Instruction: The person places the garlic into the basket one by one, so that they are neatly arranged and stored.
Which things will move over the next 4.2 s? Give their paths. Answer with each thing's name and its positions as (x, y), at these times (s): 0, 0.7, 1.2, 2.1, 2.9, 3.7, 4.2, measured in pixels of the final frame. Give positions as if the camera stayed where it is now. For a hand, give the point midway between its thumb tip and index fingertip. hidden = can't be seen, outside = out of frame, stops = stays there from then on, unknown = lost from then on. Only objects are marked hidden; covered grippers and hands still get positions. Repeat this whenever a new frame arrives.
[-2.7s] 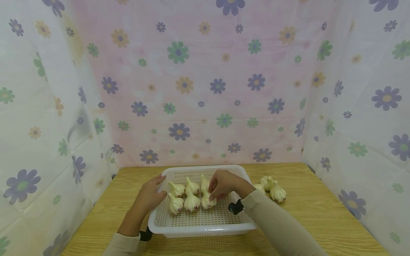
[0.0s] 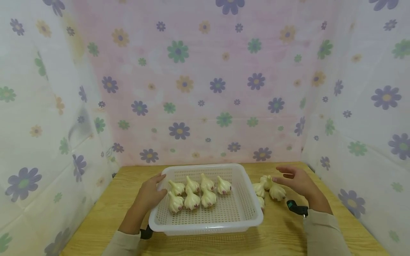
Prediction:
white garlic bulb: (277, 192) (276, 191) (276, 191) (277, 190) (276, 183) (272, 178) (264, 174)
right hand: (280, 174) (279, 186) (281, 188) (281, 189) (281, 181) (274, 173) (267, 168)

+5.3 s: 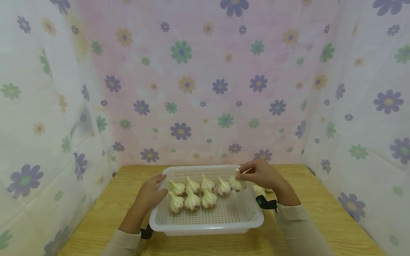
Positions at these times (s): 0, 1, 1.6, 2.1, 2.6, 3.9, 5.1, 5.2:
white garlic bulb: (237, 182) (227, 198) (226, 201) stops
right hand: (241, 176) (232, 193) (229, 195) (229, 197) (227, 199) (235, 186) (271, 166) (273, 166)

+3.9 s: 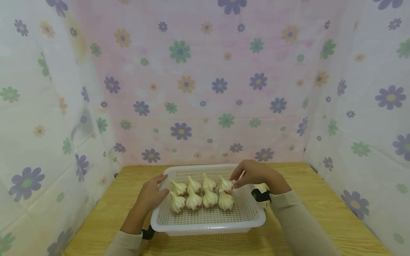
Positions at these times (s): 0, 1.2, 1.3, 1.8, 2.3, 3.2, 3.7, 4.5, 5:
right hand: (236, 185) (272, 165) (275, 164) (280, 167) (278, 171) (277, 174) (276, 175) (275, 177) (275, 179)

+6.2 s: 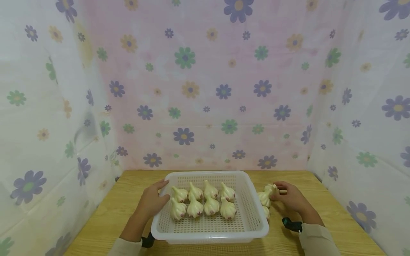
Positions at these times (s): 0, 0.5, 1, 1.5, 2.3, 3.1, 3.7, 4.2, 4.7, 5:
white garlic bulb: (272, 191) (272, 190) (274, 186) (272, 178) (252, 173) (233, 179) (217, 188) (204, 199) (190, 210) (185, 215)
right hand: (276, 190) (277, 188) (280, 185) (278, 176) (256, 172) (237, 179) (221, 188) (208, 198) (194, 209) (189, 214)

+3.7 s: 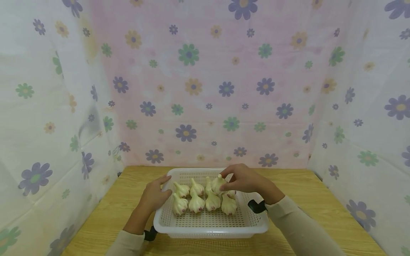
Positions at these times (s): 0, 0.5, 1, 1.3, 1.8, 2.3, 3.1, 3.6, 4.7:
white garlic bulb: (218, 185) (205, 195) (192, 205) (187, 211) (183, 217) (182, 218) (181, 220) (182, 222) (186, 221)
right hand: (223, 184) (210, 194) (196, 204) (190, 209) (187, 214) (185, 219) (183, 222) (184, 223) (196, 209)

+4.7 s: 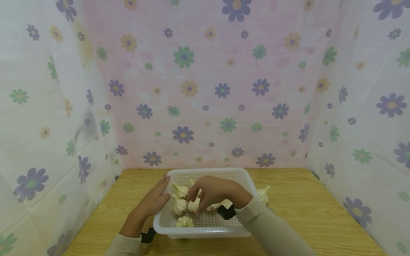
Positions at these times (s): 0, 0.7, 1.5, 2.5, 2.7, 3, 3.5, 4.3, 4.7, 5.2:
white garlic bulb: (263, 196) (263, 196) (263, 196) (262, 194) (262, 194) (263, 194) (264, 188) (266, 174) (259, 171) (242, 174)
right hand: (194, 210) (238, 184) (268, 175) (266, 191) (266, 191) (267, 190) (272, 184) (274, 173) (267, 171) (249, 174)

